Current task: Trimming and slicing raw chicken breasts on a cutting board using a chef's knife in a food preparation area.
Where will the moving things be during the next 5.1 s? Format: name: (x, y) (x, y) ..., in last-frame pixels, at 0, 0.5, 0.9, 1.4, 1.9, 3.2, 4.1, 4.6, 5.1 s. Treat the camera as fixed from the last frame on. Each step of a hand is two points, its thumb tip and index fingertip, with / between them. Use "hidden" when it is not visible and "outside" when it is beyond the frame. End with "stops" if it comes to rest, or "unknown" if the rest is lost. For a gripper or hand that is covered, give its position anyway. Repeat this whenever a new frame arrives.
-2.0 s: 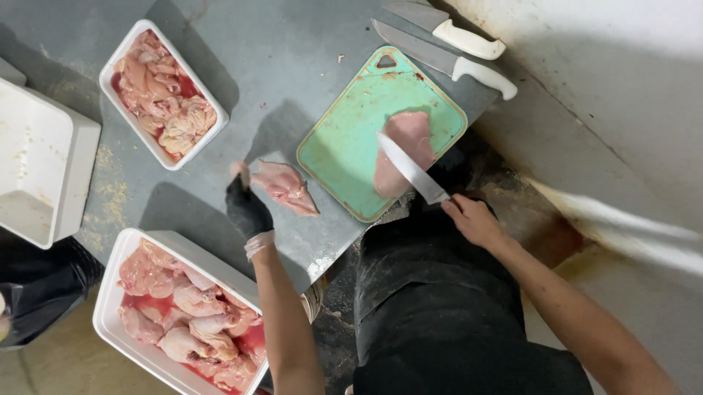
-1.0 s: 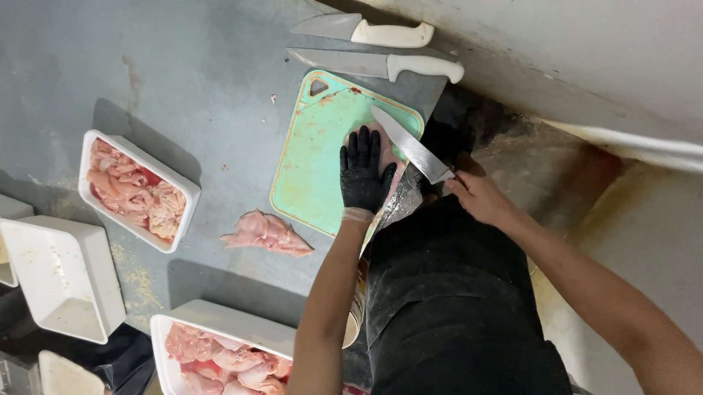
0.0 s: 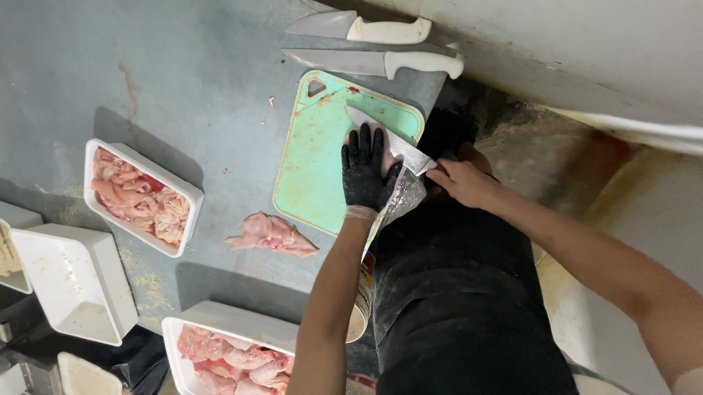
chef's knife with dark brown handle: (406, 154) (408, 161) (392, 156) (411, 174) (386, 168) (429, 248) (377, 213) (402, 221) (408, 135)
flat raw chicken breast fillet: (381, 154) (377, 155) (377, 156) (378, 153) (378, 153) (374, 166) (374, 166) (374, 166) (373, 158)
thin raw chicken slice: hidden hidden hidden hidden hidden (376, 157) (339, 191) (234, 262) (257, 245)
left hand: (403, 161)/(382, 129) (402, 159)/(381, 129) (403, 159)/(380, 130) (407, 161)/(383, 127) (410, 166)/(382, 128) (349, 144)/(345, 139) (303, 189)/(306, 184) (217, 266)/(212, 262) (368, 154)/(347, 134)
right hand: (426, 166)/(446, 184) (429, 169)/(452, 185) (409, 172)/(422, 166) (431, 181)/(452, 190) (405, 177)/(429, 186) (458, 247)/(482, 251) (398, 231)/(419, 232) (429, 238)/(456, 236) (438, 158)/(462, 174)

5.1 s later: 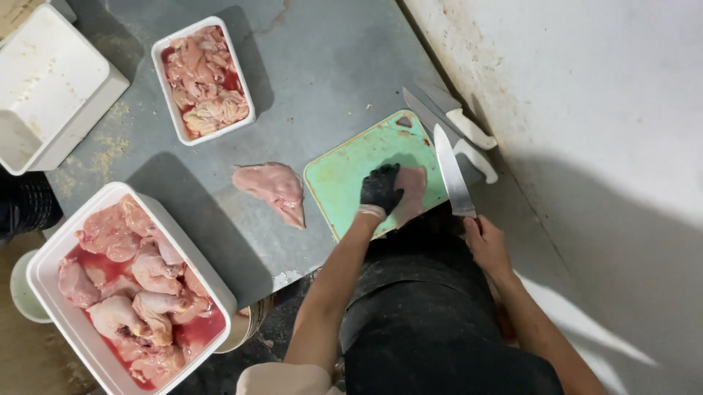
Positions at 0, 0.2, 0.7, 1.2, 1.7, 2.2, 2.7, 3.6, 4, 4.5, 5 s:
chef's knife with dark brown handle: (457, 189) (469, 180) (454, 188) (432, 192) (406, 205) (413, 214) (401, 209) (410, 176) (423, 181) (432, 182) (454, 183)
stack of raw chicken slices: (275, 191) (275, 191) (275, 191) (275, 191) (265, 180) (212, 190) (228, 180) stops
flat raw chicken breast fillet: (408, 192) (412, 195) (328, 203) (270, 185) (265, 179) (215, 187) (226, 183) stops
plump raw chicken breast: hidden hidden hidden hidden hidden hidden hidden hidden hidden (308, 196) (379, 154)
left hand: (402, 189)/(397, 166) (419, 175)/(415, 169) (323, 189)/(319, 189) (302, 211)/(286, 209) (292, 184)/(275, 169) (241, 189)/(208, 178) (201, 280)/(192, 275) outside outside (315, 198)/(299, 180) (363, 183)/(359, 146)
right hand: (467, 214)/(470, 236) (482, 210)/(485, 231) (475, 209)/(480, 224) (455, 213)/(464, 228) (426, 226)/(440, 244) (430, 236)/(437, 252) (426, 231)/(440, 243) (446, 166)/(449, 178) (441, 206)/(446, 214) (450, 204)/(455, 215) (472, 204)/(479, 225)

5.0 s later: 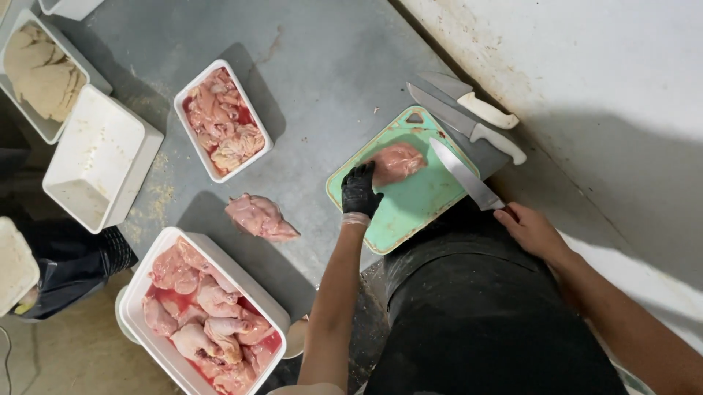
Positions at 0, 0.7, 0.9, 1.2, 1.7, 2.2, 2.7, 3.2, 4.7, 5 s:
chef's knife with dark brown handle: (473, 187) (484, 196) (490, 211) (487, 210) (486, 217) (482, 214) (450, 197) (395, 164) (387, 212) (444, 222)
narrow raw chicken tender strip: hidden hidden hidden hidden hidden hidden hidden hidden (362, 178) (330, 184)
left hand: (384, 196)/(373, 160) (413, 170)/(407, 165) (394, 186)/(403, 170) (382, 196)/(383, 177) (402, 183)/(403, 162) (388, 199)/(379, 179) (382, 168)/(377, 167) (388, 175)/(384, 168) (369, 174)/(364, 169) (362, 193)/(345, 178)
right hand: (495, 206)/(507, 226) (494, 226)/(510, 235) (495, 245)/(513, 245) (495, 244)/(508, 243) (497, 245)/(509, 249) (494, 244)/(508, 253) (472, 212)/(478, 221) (415, 175)/(423, 186) (407, 213)/(422, 222) (463, 230)/(477, 238)

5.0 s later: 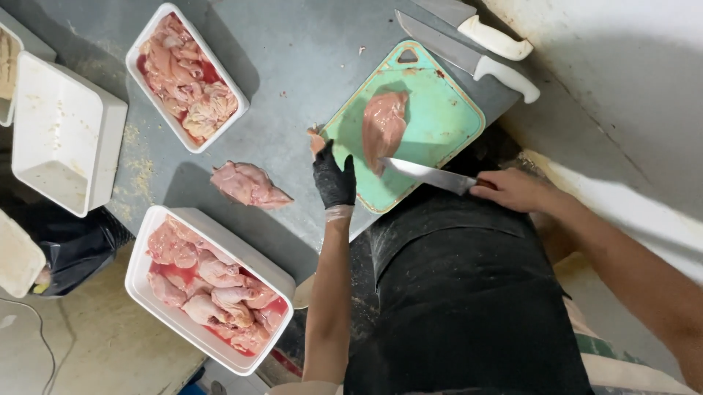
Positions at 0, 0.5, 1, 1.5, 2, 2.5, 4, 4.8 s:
chef's knife with dark brown handle: (445, 180) (443, 178) (435, 162) (417, 161) (421, 168) (389, 163) (444, 163) (377, 156)
plump raw chicken breast: (383, 127) (378, 111) (376, 119) stops
left hand: (353, 155)/(332, 140) (381, 108)/(368, 91) (380, 117)/(365, 95) (383, 115)/(368, 93) (384, 113)/(367, 89) (381, 117)/(368, 100) (378, 166)/(377, 156) (370, 170)/(373, 162)
right hand: (467, 189)/(482, 195) (473, 190)/(485, 186) (467, 176)/(487, 170) (442, 172)/(462, 166) (447, 183)/(465, 178) (415, 179)/(431, 177) (476, 175)/(489, 175) (400, 165)/(420, 168)

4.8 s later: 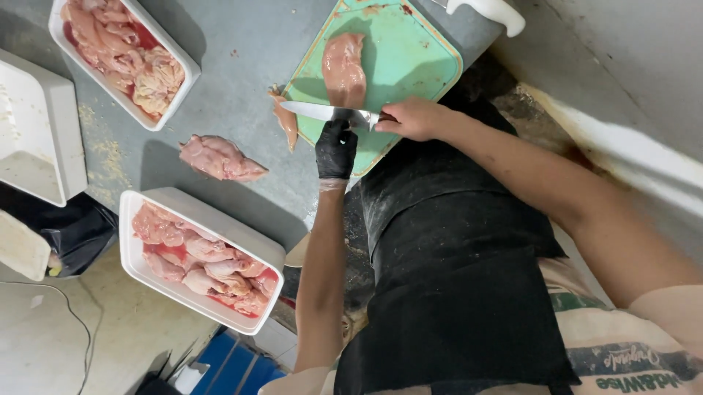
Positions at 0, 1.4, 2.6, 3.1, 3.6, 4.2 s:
chef's knife with dark brown handle: (349, 116) (361, 159) (402, 93) (445, 91) (396, 123) (374, 143)
plump raw chicken breast: (345, 72) (317, 105) (311, 96) (336, 59) (335, 77) (335, 77)
narrow raw chicken tender strip: (286, 117) (286, 117) (286, 117) (286, 117) (279, 113) (328, 126)
left hand: (345, 132)/(347, 123) (305, 209)/(304, 207) (346, 117)/(342, 104) (359, 52)/(338, 28) (284, 128)/(272, 109) (340, 131)/(312, 120)
right hand: (375, 125)/(399, 126) (393, 169)/(411, 172) (437, 118)/(444, 131) (471, 126)/(472, 135) (430, 139)/(448, 139) (401, 164)/(417, 166)

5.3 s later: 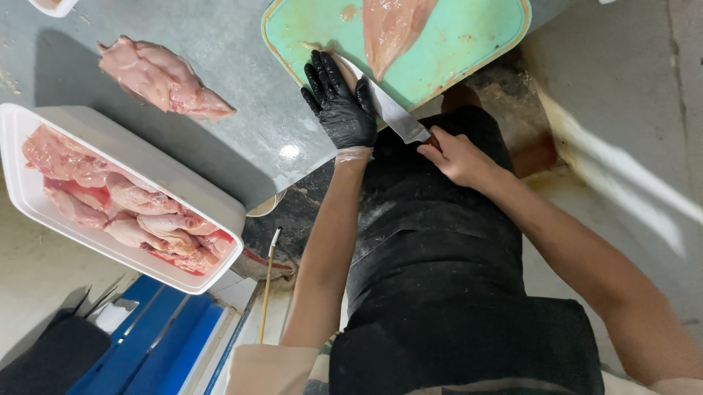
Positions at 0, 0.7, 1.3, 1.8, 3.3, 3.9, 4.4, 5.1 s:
chef's knife with dark brown handle: (398, 117) (429, 145) (440, 111) (463, 108) (479, 59) (485, 77) (478, 33) (458, 63)
plump raw chicken breast: (393, 22) (393, 22) (393, 22) (393, 22) outside (476, 13) (493, 16) (484, 13)
narrow raw chicken tender strip: (345, 75) (339, 72) (304, 80) (187, 90) stops
left hand: (363, 77)/(323, 55) (340, 90)/(334, 55) (298, 81)/(279, 73) (319, 41)/(304, 20) outside (444, 16)/outside (446, 22)/outside (450, 33)/outside
right hand: (420, 148)/(433, 152) (461, 171)/(476, 168) (468, 147)/(481, 153) (480, 152)/(492, 163) (488, 109)/(485, 131) (489, 122)/(484, 141) (481, 77)/(478, 96) (467, 106)/(467, 116)

